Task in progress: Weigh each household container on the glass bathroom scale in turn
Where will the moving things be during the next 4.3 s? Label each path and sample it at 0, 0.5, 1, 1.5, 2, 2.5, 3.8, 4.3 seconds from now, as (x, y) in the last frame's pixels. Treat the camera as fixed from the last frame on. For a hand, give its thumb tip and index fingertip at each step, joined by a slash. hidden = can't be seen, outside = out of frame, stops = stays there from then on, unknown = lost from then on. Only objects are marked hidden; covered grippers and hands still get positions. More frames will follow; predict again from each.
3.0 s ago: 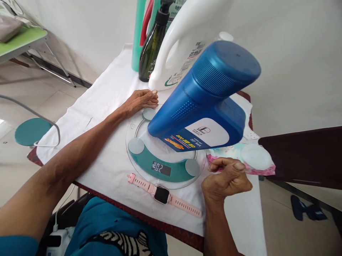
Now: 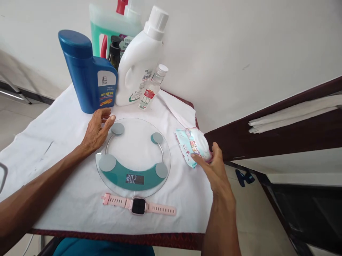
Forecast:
pink and teal wet wipes pack: (194, 147) (172, 146) (142, 144) (140, 146) stops
left hand: (114, 116)/(111, 114) (118, 120)/(120, 123) (117, 118)/(120, 122) (117, 117)/(120, 120) (118, 115)/(122, 120) (118, 118)/(121, 125) stops

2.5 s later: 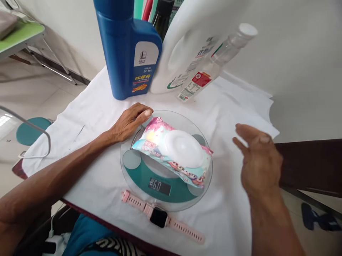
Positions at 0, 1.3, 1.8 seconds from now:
right hand: (265, 135)/(243, 127) (169, 177)/(198, 135) (167, 163)/(180, 137)

